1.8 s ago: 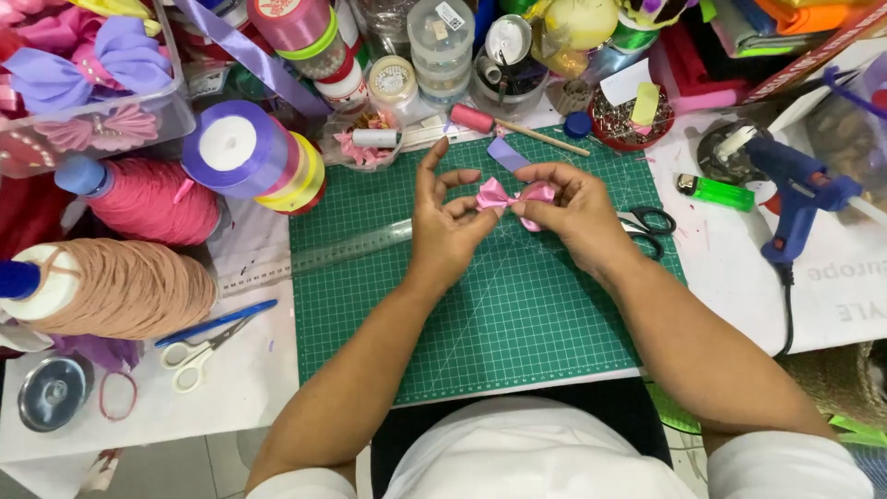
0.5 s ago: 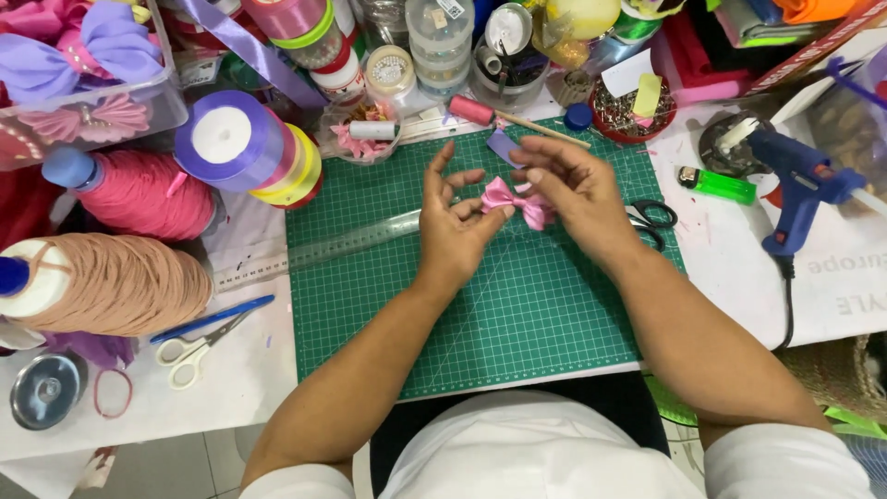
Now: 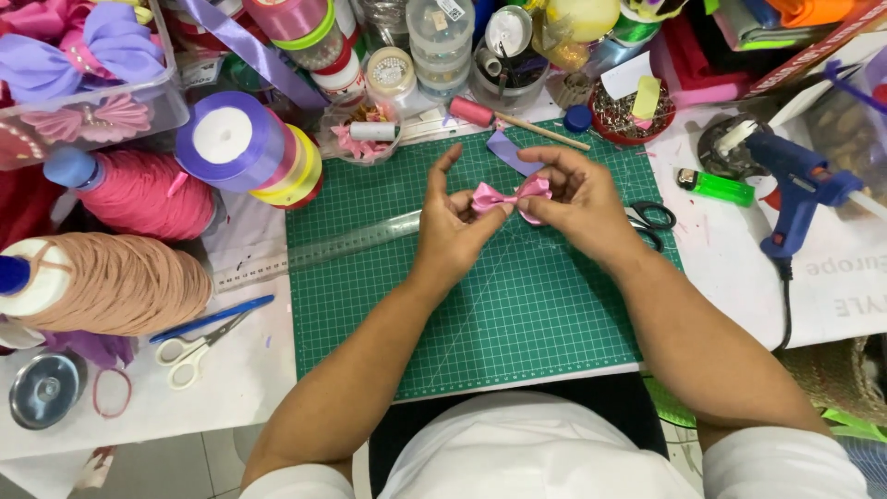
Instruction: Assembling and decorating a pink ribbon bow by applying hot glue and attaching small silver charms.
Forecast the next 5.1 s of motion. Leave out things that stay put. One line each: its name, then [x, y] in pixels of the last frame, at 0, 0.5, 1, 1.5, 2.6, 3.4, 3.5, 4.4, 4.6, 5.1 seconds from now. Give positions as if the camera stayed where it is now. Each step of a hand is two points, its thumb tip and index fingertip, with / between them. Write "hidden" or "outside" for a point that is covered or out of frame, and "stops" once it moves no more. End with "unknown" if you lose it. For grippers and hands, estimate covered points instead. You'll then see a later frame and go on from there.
pink satin ribbon bow: [511, 200] [512, 200] [515, 199] [512, 228] [515, 211] [502, 198] [500, 197] [509, 200] stops
blue hot glue gun: [798, 184] [798, 184] [798, 184] [798, 184] [798, 184] [800, 181] [799, 179] [599, 271] [589, 262] [592, 257]
left hand: [509, 210]/[457, 150] [512, 209]/[460, 146] [516, 211]/[463, 139] [504, 221]/[508, 176] [506, 221]/[493, 170] [495, 206]/[483, 156] [494, 206]/[480, 157] [503, 209]/[470, 154] stops
right hand: [518, 207]/[520, 155] [515, 211]/[519, 157] [518, 203]/[521, 165] [512, 226]/[515, 190] [562, 196]/[552, 145] [774, 239]/[794, 214] [770, 215]/[780, 206] [595, 292]/[592, 284] [580, 279]/[587, 292] [586, 279]/[586, 292]

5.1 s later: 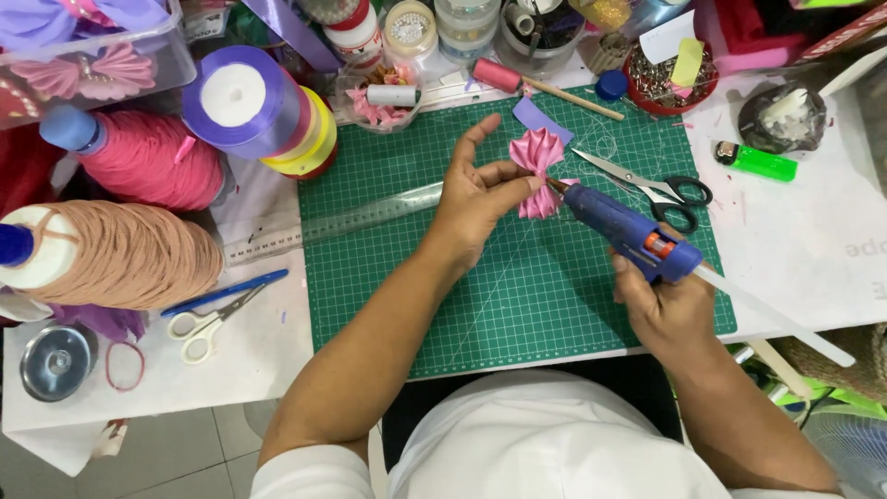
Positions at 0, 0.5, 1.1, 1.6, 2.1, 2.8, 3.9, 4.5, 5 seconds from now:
blue hot glue gun: [631, 234] [637, 232] [639, 231] [639, 231] [639, 229] [794, 193] [845, 156] stops
left hand: [538, 185]/[497, 121] [538, 189]/[507, 129] [538, 186]/[505, 127] [536, 186]/[506, 127] [535, 186]/[507, 128] [529, 180]/[501, 127] [531, 183]/[503, 122] [539, 193]/[519, 119] [537, 187]/[510, 117]
right hand: [619, 258]/[617, 271] [622, 253]/[612, 269] [619, 249]/[613, 273] [620, 247]/[615, 282] [621, 248]/[618, 286] [763, 214]/[769, 198] [817, 191]/[863, 160] [612, 197]/[599, 189] [543, 179]/[538, 174]

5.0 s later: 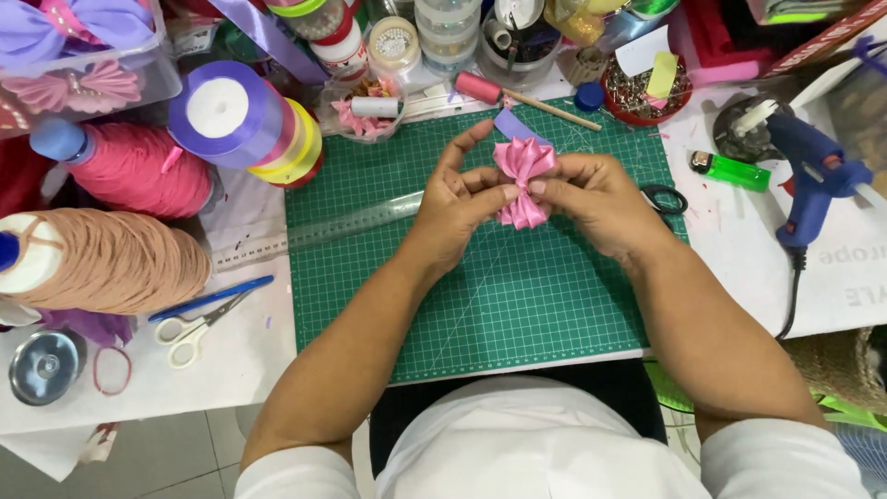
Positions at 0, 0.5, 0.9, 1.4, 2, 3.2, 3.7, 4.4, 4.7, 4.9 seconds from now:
pink satin ribbon bow: [523, 184] [523, 182] [523, 182] [528, 180] [521, 188] [518, 215] [518, 207] stops
left hand: [518, 194]/[492, 126] [520, 191]/[473, 121] [516, 190]/[466, 118] [510, 187]/[471, 117] [508, 190]/[464, 129] [448, 137]/[413, 104] [512, 194]/[452, 105] [523, 231]/[495, 132] [522, 226]/[498, 137] [524, 222]/[499, 139]
right hand: [524, 185]/[520, 181] [524, 187]/[529, 192] [520, 188]/[527, 196] [529, 181]/[536, 190] [516, 191]/[530, 202] [532, 221]/[521, 196] [542, 181]/[537, 171] [519, 213]/[513, 209] [524, 206]/[515, 206] [526, 207]/[521, 206]

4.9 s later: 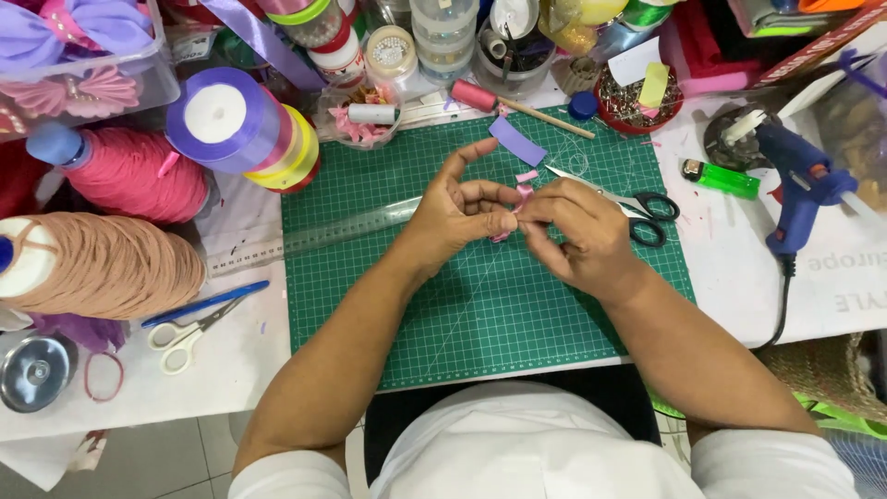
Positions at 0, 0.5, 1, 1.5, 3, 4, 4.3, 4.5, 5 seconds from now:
stack of clear bead jars: [445, 47] [445, 47] [445, 47] [445, 47] [432, 11] [442, 224] [462, 232] [479, 234] [475, 215]
clear lidded jar with label: [445, 8] [445, 8] [445, 8] [445, 8] outside [560, 269] stops
silver rhinestone chain bundle: hidden hidden hidden hidden hidden [441, 221] [462, 229] [476, 235] [505, 154]
left hand: [519, 228]/[495, 146] [522, 225]/[511, 166] [454, 164]/[438, 124] [438, 85]/[368, 35] [481, 29]/outside [471, 271]/[452, 177] [489, 270]/[472, 183] [502, 268]/[490, 188] [505, 255]/[483, 173]
right hand: [520, 214]/[515, 213] [525, 204]/[518, 207] [593, 142]/[581, 161] [463, 34]/outside [427, 0]/outside [554, 308]/[540, 244] [530, 262]/[527, 207] [486, 254]/[467, 213] [520, 146]/[519, 129]

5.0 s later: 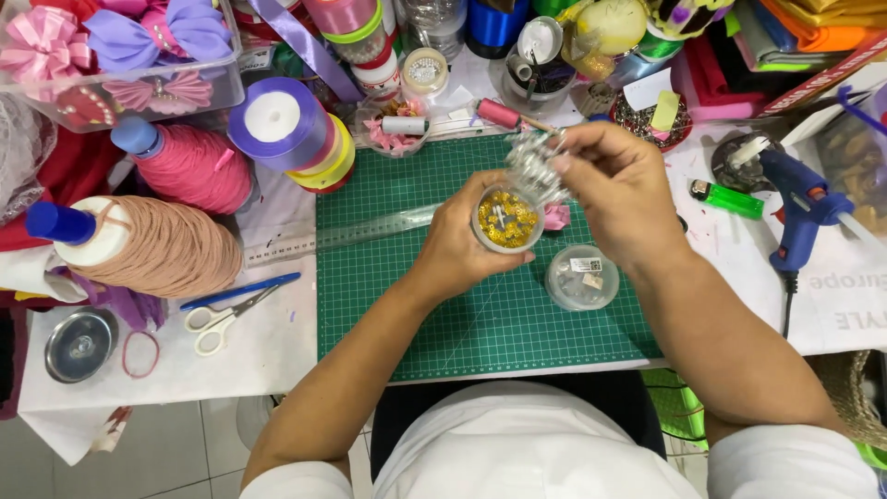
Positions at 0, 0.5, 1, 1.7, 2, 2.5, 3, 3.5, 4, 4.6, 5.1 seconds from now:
pink satin ribbon bow: [552, 218] [552, 218] [552, 218] [552, 218] [552, 218] [552, 218] [552, 218] [552, 218] [536, 214] [531, 180] [538, 195]
stack of clear bead jars: [506, 219] [463, 69] [480, 49] [482, 47] [480, 57] stops
silver rhinestone chain bundle: [536, 165] [676, 177] [656, 205] [650, 214] [649, 221] [636, 219] [583, 188] [592, 202] [589, 189] [580, 195] [576, 197]
left hand: [530, 258]/[514, 182] [487, 97]/[447, 32] [502, 65]/[463, 5] [511, 59]/[471, 5] [493, 84]/[466, 25] [617, 201]/[620, 167] [587, 152]/[586, 155] [595, 161]/[581, 126] [532, 224]/[524, 218] [530, 189]/[521, 174] [539, 207]/[507, 143]
right hand: [550, 158]/[550, 143] [685, 172]/[683, 156] [671, 201]/[665, 184] [662, 212]/[663, 201] [664, 219]/[655, 200] [644, 211]/[637, 209] [643, 163]/[640, 134] [604, 137]/[598, 140] [583, 147]/[587, 139] [558, 172]/[545, 160] [535, 185]/[533, 188]

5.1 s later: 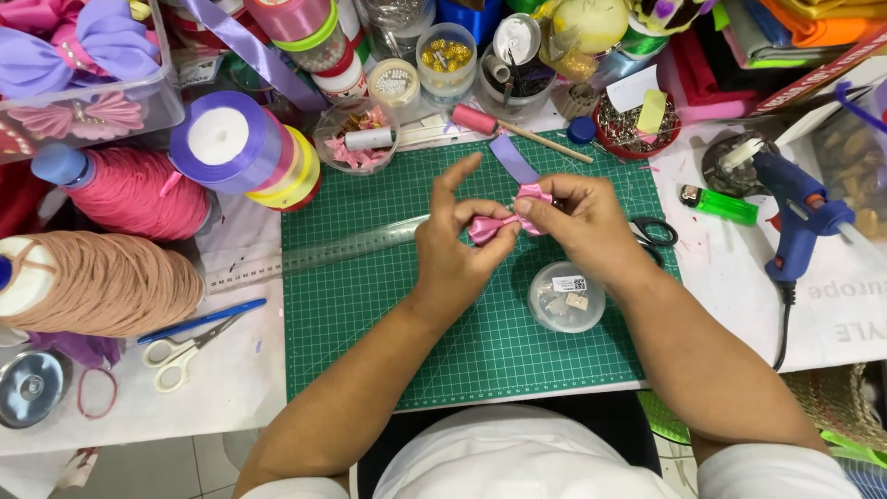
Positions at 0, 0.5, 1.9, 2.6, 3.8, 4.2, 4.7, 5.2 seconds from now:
pink satin ribbon bow: [511, 218] [475, 181] [501, 192] [503, 194] [493, 185] [512, 195] [517, 192] [503, 197]
silver rhinestone chain bundle: [555, 216] [552, 218] hidden hidden hidden hidden hidden [541, 237]
left hand: [515, 228]/[477, 161] [475, 192]/[431, 153] [503, 206]/[446, 152] [503, 204]/[449, 152] [491, 202]/[432, 148] [514, 208]/[513, 189] [519, 221]/[494, 188] [511, 207]/[504, 194]
right hand: [510, 203]/[509, 206] [543, 174]/[536, 159] [502, 196]/[507, 200] [504, 199]/[509, 199] [527, 190]/[528, 179] [515, 199]/[513, 201] [518, 196]/[516, 198] [511, 196]/[513, 195]

